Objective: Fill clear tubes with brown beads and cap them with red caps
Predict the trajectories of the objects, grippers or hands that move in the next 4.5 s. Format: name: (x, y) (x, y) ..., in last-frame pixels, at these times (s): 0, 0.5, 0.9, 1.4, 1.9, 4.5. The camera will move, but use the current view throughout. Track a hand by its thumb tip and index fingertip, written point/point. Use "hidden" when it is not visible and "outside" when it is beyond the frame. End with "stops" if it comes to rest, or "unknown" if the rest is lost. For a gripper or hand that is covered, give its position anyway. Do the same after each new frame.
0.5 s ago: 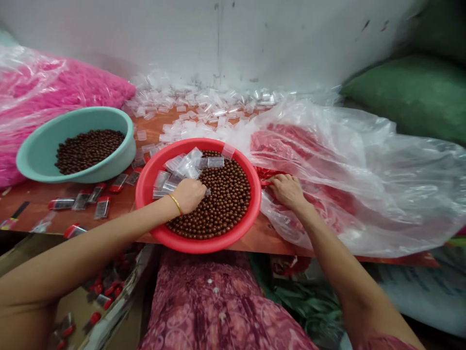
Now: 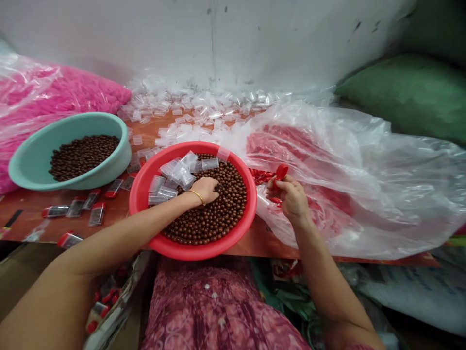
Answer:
small clear plastic tube: (207, 193) (212, 190) (220, 191) (216, 189) (213, 197) hidden
small red cap: (281, 172) (245, 177) (224, 177) (222, 181) (220, 195) hidden
left hand: (217, 192)/(217, 192) (216, 200)/(216, 190) (221, 206)/(221, 198) (219, 201)/(215, 197) (214, 212)/(210, 207) unknown
right hand: (274, 182)/(271, 181) (234, 189)/(234, 186) (224, 186)/(213, 174) (225, 193)/(212, 177) (224, 208)/(206, 193) (277, 196)/(280, 198)

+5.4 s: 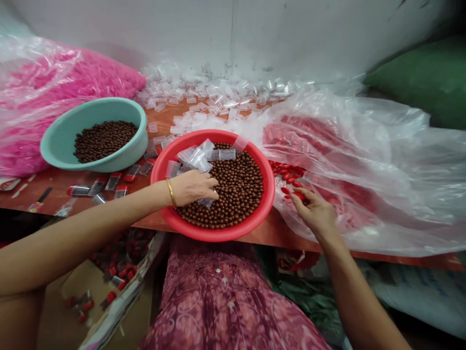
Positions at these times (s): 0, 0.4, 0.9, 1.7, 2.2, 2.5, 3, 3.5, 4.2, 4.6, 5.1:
small clear plastic tube: (206, 200) (214, 201) (218, 191) (228, 171) (228, 170) (226, 167) (223, 169) (224, 176) (229, 190) (225, 188) (172, 187)
small red cap: (298, 195) (297, 197) (337, 195) (282, 173) (255, 165) (251, 159) (233, 157) (231, 167) (237, 189) (237, 186) (128, 185)
left hand: (205, 193)/(213, 199) (213, 199)/(212, 197) (216, 192)/(216, 195) (234, 181)/(232, 171) (235, 180)/(236, 169) (231, 173)/(231, 166) (235, 183)/(230, 171) (227, 188)/(228, 182) (227, 202)/(223, 199) (226, 194)/(224, 196) (125, 188)/(123, 187)
right hand: (291, 194)/(292, 189) (291, 195)/(292, 195) (324, 191)/(328, 190) (284, 169)/(270, 174) (255, 158)/(244, 170) (243, 165)/(243, 163) (235, 161)/(224, 151) (231, 175)/(219, 158) (231, 145)/(209, 148) (253, 136)/(213, 141) (294, 197)/(290, 194)

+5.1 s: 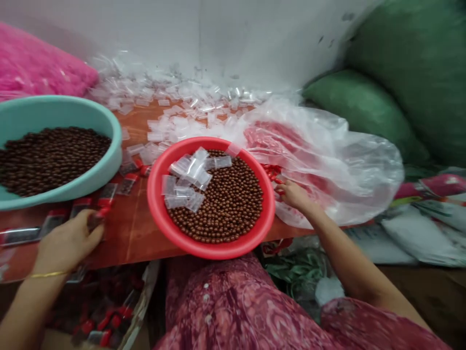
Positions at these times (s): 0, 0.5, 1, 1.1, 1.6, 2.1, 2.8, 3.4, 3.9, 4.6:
small clear plastic tube: (172, 207) (116, 213) stops
small red cap: (102, 213) (131, 208) stops
small clear plastic tube: hidden (186, 202) (204, 207) (207, 207) (222, 192) (241, 172) (233, 187) (244, 183) (240, 184) (239, 179)
small red cap: hidden (294, 184) (293, 191) (287, 191) (252, 202) (258, 194) (275, 188) (254, 166) (243, 171) (241, 177)
left hand: (100, 219)/(95, 218) (177, 215)/(184, 211) (196, 201)/(194, 205) (198, 202)/(194, 204) (227, 189)/(223, 189) (247, 179)/(235, 176) (231, 192)/(230, 189) (254, 192)/(239, 190) (238, 196)/(239, 191) (239, 191)/(237, 188)
right hand: (279, 194)/(275, 191) (284, 185)/(288, 182) (281, 188)/(276, 186) (279, 187)/(269, 186) (266, 185)/(262, 182) (278, 193)/(263, 191) (275, 195)/(273, 193) (251, 174)/(245, 167) (241, 180)/(234, 174) (238, 186)/(239, 181)

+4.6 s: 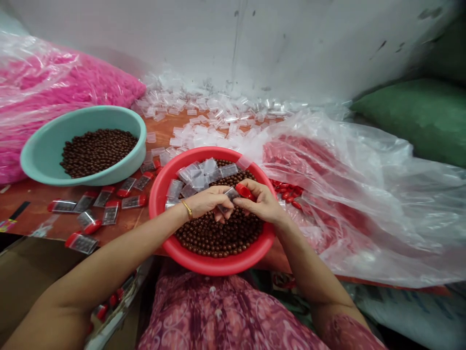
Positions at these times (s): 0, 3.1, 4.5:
small clear plastic tube: (232, 194) (91, 209) (91, 209)
small red cap: (244, 192) (97, 199) (97, 199)
small clear plastic tube: hidden (212, 208) (238, 189)
left hand: (233, 207)/(234, 202) (214, 203)/(218, 203) (237, 196)/(237, 195)

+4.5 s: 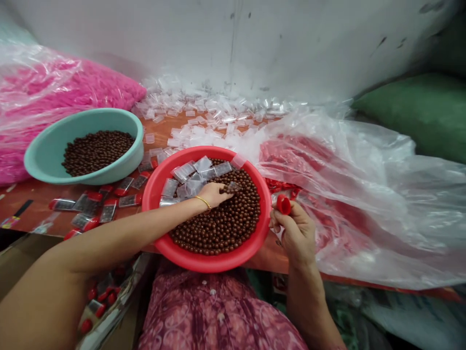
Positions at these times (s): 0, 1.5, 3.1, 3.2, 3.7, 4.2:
small clear plastic tube: (232, 188) (225, 205) hidden hidden (80, 222) (80, 222)
small red cap: (283, 204) (229, 204) (96, 222) (92, 224) stops
small red cap: hidden hidden hidden hidden (291, 199) (301, 193)
left hand: (231, 195)/(232, 194) (232, 221)/(226, 216) (111, 190)/(99, 192) (111, 190)/(99, 192) (206, 197)/(202, 195) (220, 208)/(213, 205)
right hand: (274, 211)/(273, 210) (230, 214)/(223, 195) (292, 195)/(297, 196) (292, 196)/(296, 196) (293, 203)/(295, 203) (295, 199)/(292, 199)

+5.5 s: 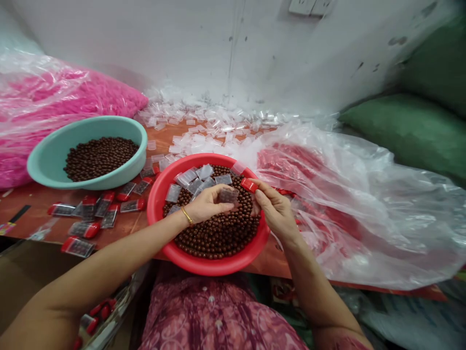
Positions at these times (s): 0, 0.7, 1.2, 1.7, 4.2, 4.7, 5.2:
small clear plastic tube: (228, 195) (226, 203) (231, 206) (230, 225) (119, 218) stops
small red cap: (248, 185) (232, 199) (238, 204) (237, 224) (135, 216) stops
small red cap: hidden hidden hidden hidden (274, 199) (280, 204) (292, 200)
left hand: (241, 210)/(236, 196) (231, 212)/(228, 209) (235, 218)/(231, 215) (230, 230)/(229, 225) (188, 217)/(193, 212) (216, 212)/(218, 213) (223, 206)/(220, 205)
right hand: (255, 192)/(245, 182) (238, 208)/(227, 188) (245, 205)/(233, 205) (234, 182)/(218, 176) (276, 203)/(280, 200) (283, 210)/(284, 204) (291, 205)/(292, 201)

